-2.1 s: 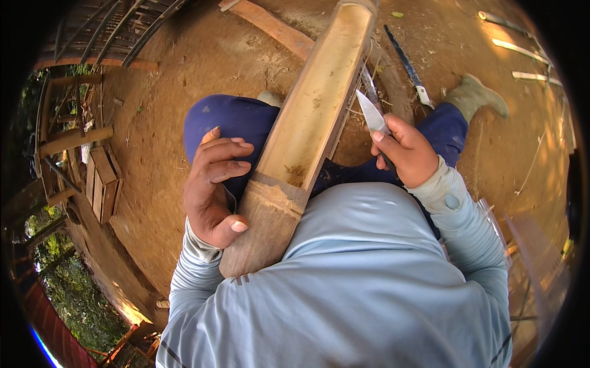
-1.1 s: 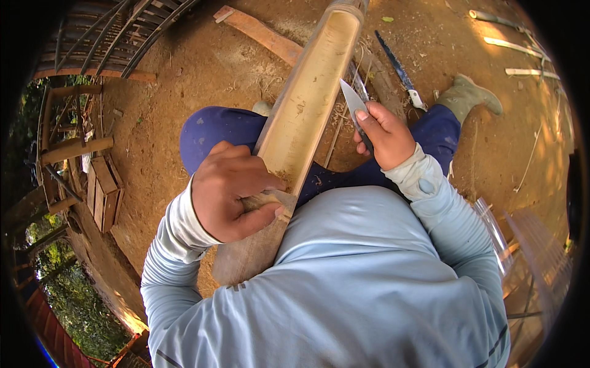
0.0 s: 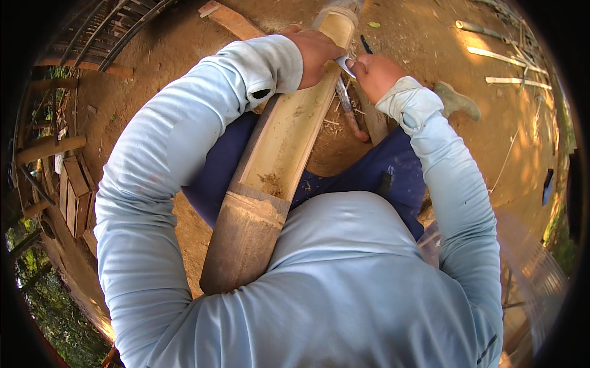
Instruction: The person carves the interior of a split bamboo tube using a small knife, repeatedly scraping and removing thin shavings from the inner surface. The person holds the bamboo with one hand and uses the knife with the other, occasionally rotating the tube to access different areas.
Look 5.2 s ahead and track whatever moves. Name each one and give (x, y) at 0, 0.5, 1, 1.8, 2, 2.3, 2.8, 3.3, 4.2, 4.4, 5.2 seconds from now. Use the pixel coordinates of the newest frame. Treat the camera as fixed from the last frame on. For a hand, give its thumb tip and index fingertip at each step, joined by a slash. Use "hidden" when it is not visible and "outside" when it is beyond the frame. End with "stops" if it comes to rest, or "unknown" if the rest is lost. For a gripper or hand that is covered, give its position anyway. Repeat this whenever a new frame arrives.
split bamboo tube: (284, 147) (285, 150) (284, 153) (286, 163) (287, 164) (288, 167) (291, 172) (288, 165) (289, 179) (288, 181) (296, 139)
small carving knife: (348, 67) (345, 88) (345, 97) (332, 130) (331, 133) (328, 140) (321, 161) (328, 140) (323, 155) (321, 163) (313, 187)
left hand: (310, 62)/(339, 49) (291, 81)/(331, 72) (289, 93)/(328, 80) (276, 127)/(316, 114) (275, 130)/(314, 116) (271, 136)/(312, 123) (263, 155)/(304, 144) (280, 185)/(309, 116) (285, 222)/(303, 144) (283, 227)/(303, 150) (277, 246)/(293, 177)
right hand: (348, 61)/(359, 72) (345, 83)/(359, 94) (345, 92)/(357, 104) (335, 128)/(349, 138) (334, 131)/(350, 141) (331, 138)/(348, 148) (327, 160)/(344, 168) (330, 141)/(346, 152) (327, 156)/(342, 165) (326, 163)/(342, 170) (319, 190)/(337, 193)

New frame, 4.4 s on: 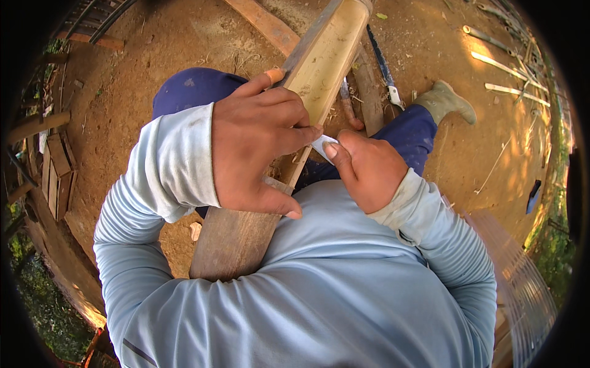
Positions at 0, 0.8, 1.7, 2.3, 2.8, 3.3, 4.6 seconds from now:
split bamboo tube: (288, 164) (301, 119) (292, 158) (306, 91) (301, 114) (296, 115) (294, 126)
small carving knife: (324, 147) (315, 173) (346, 144) (324, 151) (317, 169) (310, 185) (371, 125)
left hand: (282, 215)/(309, 131) (275, 236)/(297, 160) (276, 223)/(311, 110) (267, 217)/(322, 121) (265, 217)/(308, 155) (269, 221)/(305, 159) (277, 204)/(267, 181)
right hand: (331, 148)/(346, 157) (321, 176)/(339, 180) (350, 143)/(358, 154) (330, 155)/(340, 159) (322, 173)/(336, 173) (317, 186)/(332, 186) (370, 120)/(364, 137)

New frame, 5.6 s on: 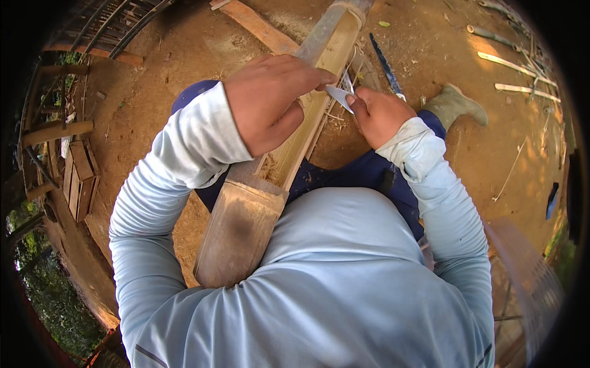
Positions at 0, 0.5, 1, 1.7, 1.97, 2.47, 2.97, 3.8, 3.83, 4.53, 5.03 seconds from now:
split bamboo tube: (288, 150) (279, 157) (286, 142) (289, 143) (287, 145) (284, 144) (283, 143) (280, 153) (280, 155) (285, 156) (287, 164)
small carving knife: (345, 98) (336, 111) (360, 59) (360, 62) (357, 66) (349, 85) (342, 96) (333, 123) (332, 127) (332, 132) (318, 156)
left hand: (286, 107)/(332, 81) (287, 114)/(330, 84) (321, 63)/(351, 41) (321, 59)/(340, 58) (316, 64)/(331, 62) (311, 77)/(331, 78) (302, 87)/(328, 88) (285, 112)/(315, 112) (283, 114)/(314, 114) (281, 121)/(315, 120) (263, 140)/(309, 134)
right hand: (353, 100)/(360, 107) (342, 109)/(353, 120) (358, 56)/(368, 66) (359, 60)/(371, 71) (355, 66)/(371, 78) (350, 83)/(362, 96) (345, 96)/(359, 110) (337, 125)/(352, 134) (337, 128)/(351, 136) (336, 134)/(351, 142) (324, 156)/(338, 167)

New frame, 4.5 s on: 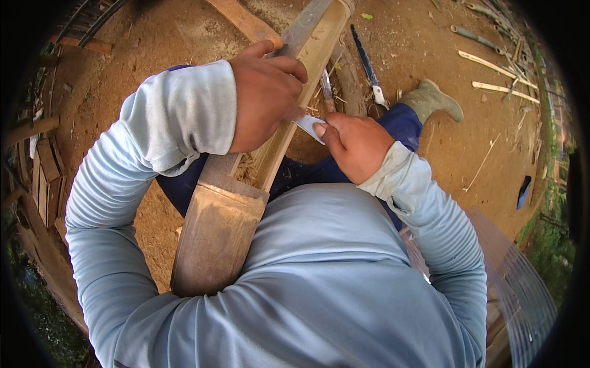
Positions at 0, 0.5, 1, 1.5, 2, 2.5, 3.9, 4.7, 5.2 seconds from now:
split bamboo tube: (265, 154) (268, 164) (261, 171) (276, 155) (264, 168) (285, 131) (261, 134) (262, 142) (262, 153)
small carving knife: (313, 127) (299, 152) (312, 112) (301, 142) (297, 154) (289, 176) (325, 71) (311, 112) (304, 129)
left hand: (260, 115)/(298, 114) (241, 137)/(292, 130) (255, 121)/(305, 91) (248, 151)/(293, 129) (251, 185)/(287, 141) (243, 213)/(281, 168) (306, 60)/(320, 58) (274, 99)/(307, 100) (260, 118)/(298, 114)
right hand: (319, 129)/(333, 138) (307, 154)/(320, 164) (319, 112)/(330, 123) (307, 142)/(319, 149) (304, 153)/(318, 159) (295, 179)/(310, 182) (327, 69)/(336, 82) (315, 114)/(327, 123) (309, 132)/(318, 142)

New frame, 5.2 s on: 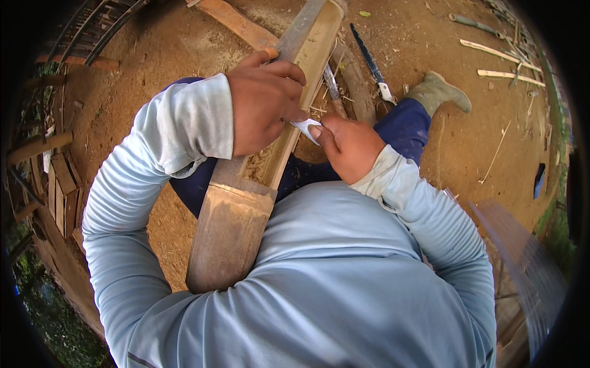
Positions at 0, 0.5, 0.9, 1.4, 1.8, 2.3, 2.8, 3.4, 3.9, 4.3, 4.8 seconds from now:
split bamboo tube: (269, 154) (278, 166) (290, 131) (287, 134) (289, 106) (275, 161) (269, 148) (279, 141) (283, 144) (282, 146) (275, 164)
small carving knife: (310, 129) (300, 156) (296, 168) (294, 183) (291, 186) (333, 118) (326, 81) (314, 115) (313, 119) (312, 126) (306, 144)
left hand: (265, 120)/(301, 114) (247, 156)/(288, 143) (251, 192)/(283, 157) (252, 199)/(280, 171) (254, 203)/(288, 158) (261, 202)/(302, 95) (272, 102)/(303, 31) (260, 145)/(304, 102) (260, 153)/(299, 110) (258, 154)/(298, 114) (268, 215)/(293, 133)
right hand: (314, 132)/(325, 141) (305, 156)/(320, 163) (301, 169)/(319, 173) (300, 183)/(315, 184) (298, 190)/(314, 189) (338, 119)/(348, 127) (331, 78)/(343, 92) (318, 110)/(329, 119) (318, 117)/(331, 127) (317, 124)/(330, 135) (316, 145)/(330, 151)

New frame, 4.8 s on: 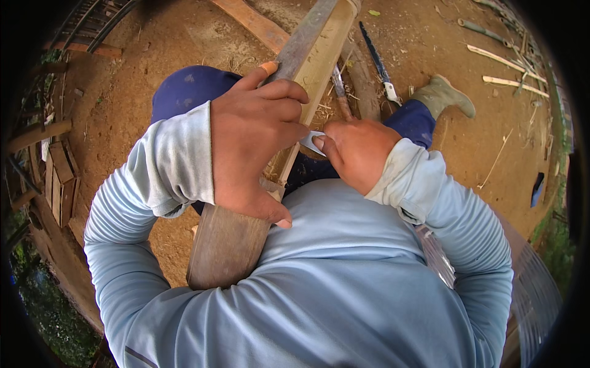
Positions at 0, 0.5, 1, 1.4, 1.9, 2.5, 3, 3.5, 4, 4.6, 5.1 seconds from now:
split bamboo tube: (283, 160) (296, 100) (290, 108) (296, 91) (300, 78) (301, 86) (297, 96) (299, 84) (288, 156) (263, 161) (291, 148)
small carving knife: (313, 141) (304, 167) (299, 185) (320, 145) (322, 130) (314, 146) (303, 170) (305, 166) (338, 86) (336, 89) (331, 94)
left hand: (273, 213)/(303, 130) (266, 229)/(293, 159) (265, 232)/(286, 179) (265, 232)/(323, 115) (274, 219)/(314, 119) (273, 226)/(300, 135) (274, 228)/(288, 163) (277, 228)/(310, 131) (284, 218)/(325, 87) (293, 160)/(335, 70) (299, 191)/(325, 81)
right hand: (324, 143)/(337, 150) (313, 170)/(331, 173) (308, 187)/(325, 188) (325, 140)/(337, 145) (328, 125)/(339, 132) (322, 146)/(336, 152) (312, 173)/(331, 175) (317, 168)/(333, 171) (354, 98)/(352, 95) (351, 99)/(364, 110) (340, 105)/(352, 110)

